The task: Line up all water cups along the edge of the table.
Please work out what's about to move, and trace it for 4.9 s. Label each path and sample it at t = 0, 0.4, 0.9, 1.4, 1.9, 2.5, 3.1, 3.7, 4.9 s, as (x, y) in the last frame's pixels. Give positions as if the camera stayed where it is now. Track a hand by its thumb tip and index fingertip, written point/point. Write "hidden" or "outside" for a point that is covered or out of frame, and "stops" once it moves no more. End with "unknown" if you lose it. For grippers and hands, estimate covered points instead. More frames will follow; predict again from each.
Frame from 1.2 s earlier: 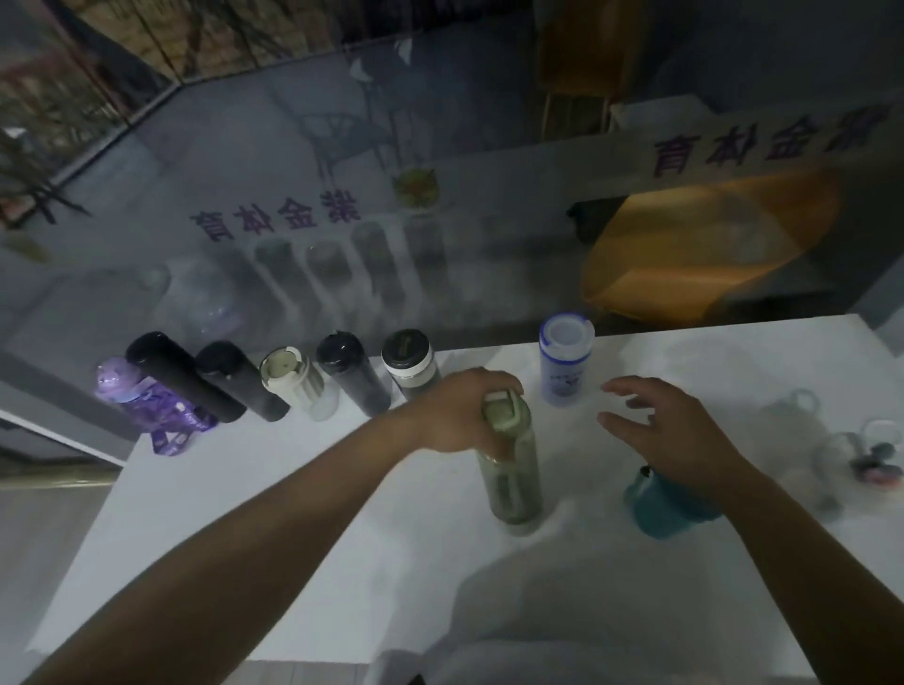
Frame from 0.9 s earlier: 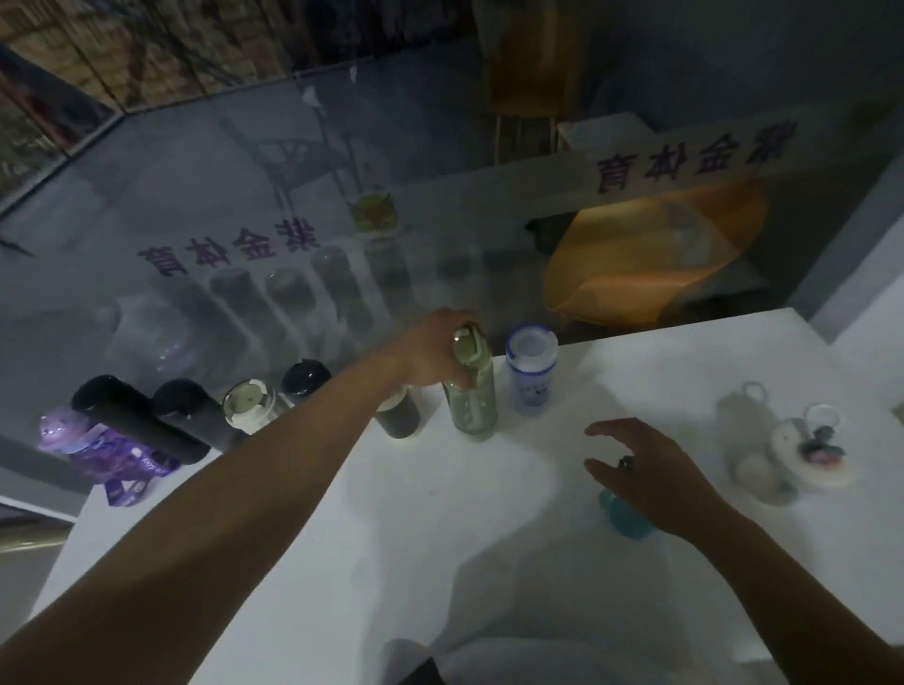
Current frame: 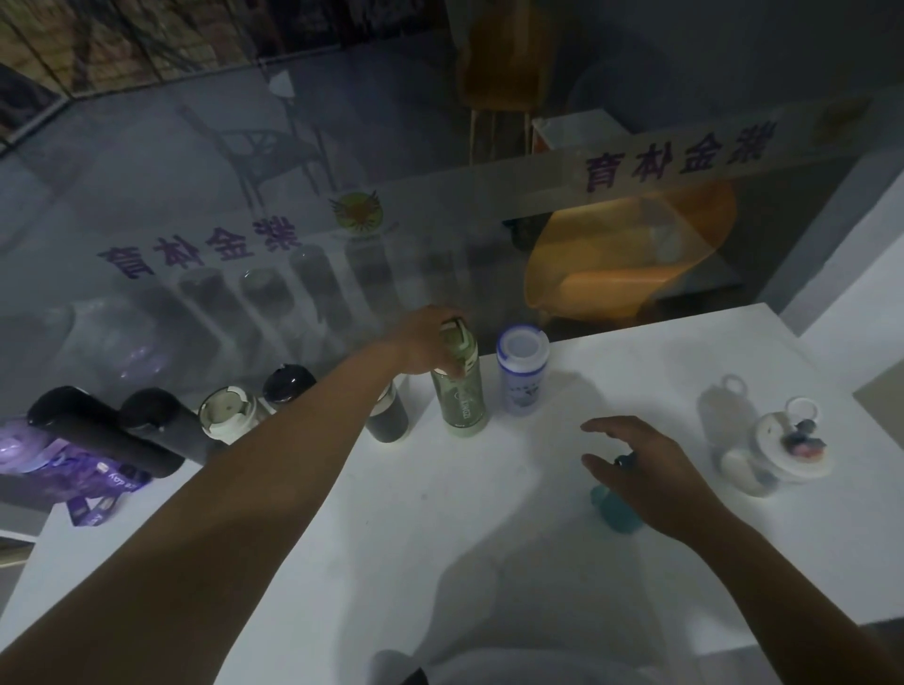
teal lidded cup: (617, 503) (617, 503) (617, 503) (617, 503) (617, 503) (617, 503) (663, 461) (644, 356) (628, 358)
white cup with ring loop and ornament: (778, 453) (778, 453) (778, 453) (778, 453) (778, 453) (778, 453) (822, 414) (859, 419) (809, 370)
left hand: (464, 373)/(467, 325) (461, 374)/(466, 319) (446, 461)/(411, 406) (478, 581)/(438, 524) (494, 572)/(457, 507) (660, 528)/(621, 427) (681, 495)/(657, 430) (644, 361)/(649, 321) (686, 417)/(653, 355)
right hand: (585, 456)/(580, 429) (575, 452)/(572, 421) (510, 381)/(509, 318) (523, 381)/(519, 331) (523, 388)/(524, 321) (770, 465)/(789, 428) (773, 456)/(765, 395) (789, 471)/(789, 403) (749, 396)/(735, 338)

